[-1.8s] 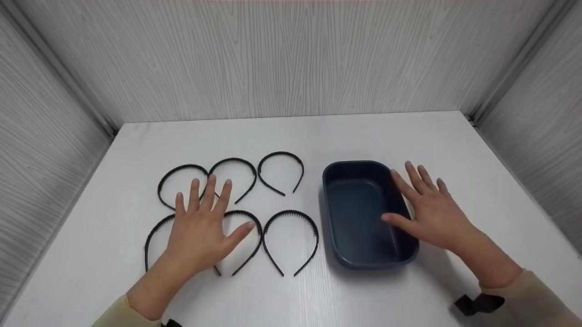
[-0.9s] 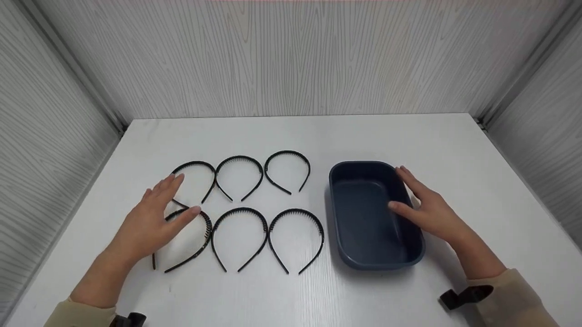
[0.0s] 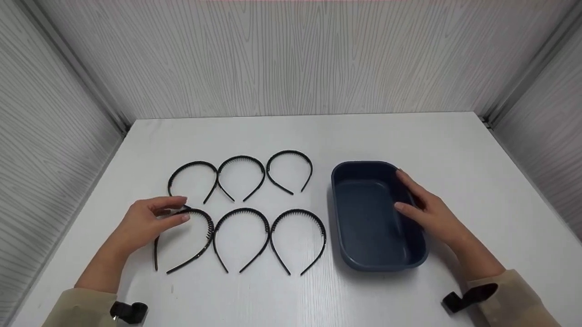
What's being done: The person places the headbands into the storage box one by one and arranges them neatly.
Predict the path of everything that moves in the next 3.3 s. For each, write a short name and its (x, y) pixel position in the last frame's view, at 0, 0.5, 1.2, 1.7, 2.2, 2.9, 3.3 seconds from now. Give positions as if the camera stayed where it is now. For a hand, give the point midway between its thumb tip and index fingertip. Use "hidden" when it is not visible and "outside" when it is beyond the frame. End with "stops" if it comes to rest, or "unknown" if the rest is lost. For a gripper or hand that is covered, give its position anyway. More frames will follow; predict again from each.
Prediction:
black toothed headband: (184, 237) (184, 238) (182, 240) (179, 240) (178, 238) (204, 225) (246, 209)
left hand: (184, 204) (190, 208) (194, 211) (193, 212) (191, 209) (212, 192) (250, 175)

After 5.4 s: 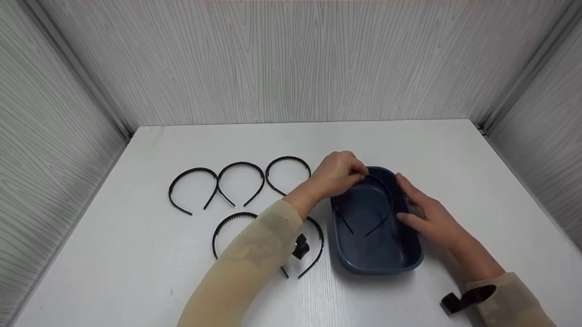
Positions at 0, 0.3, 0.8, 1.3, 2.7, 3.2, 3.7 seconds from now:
black toothed headband: (362, 203) (364, 207) (364, 212) (367, 216) (365, 224) stops
left hand: (363, 171) (363, 174) (362, 180) (362, 184) (359, 191) (361, 191) (355, 175)

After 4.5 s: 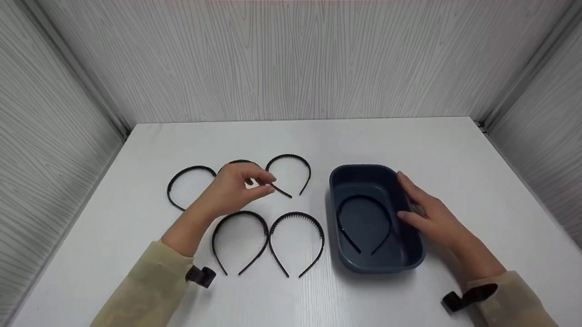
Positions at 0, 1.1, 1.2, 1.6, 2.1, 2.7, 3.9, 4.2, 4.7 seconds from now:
black toothed headband: (240, 241) (241, 241) (241, 241) (241, 241) (240, 240) (240, 240) (239, 237) (243, 230) (272, 214)
left hand: (271, 183) (257, 213) (256, 213) (256, 215) (256, 213) (256, 213) (251, 208) (256, 200) (283, 182)

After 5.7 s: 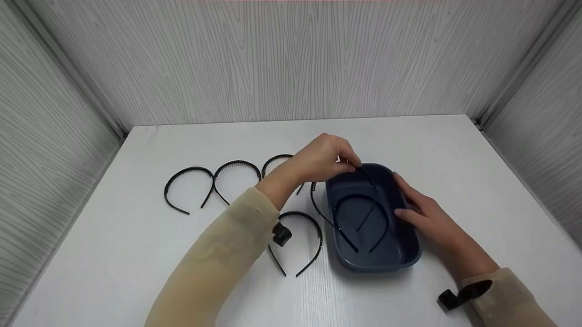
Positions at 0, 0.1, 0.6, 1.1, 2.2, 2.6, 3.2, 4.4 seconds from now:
black toothed headband: (345, 196) (348, 196) (357, 204) (362, 209) (361, 218) stops
left hand: (354, 164) (357, 165) (365, 170) (369, 175) (370, 187) stops

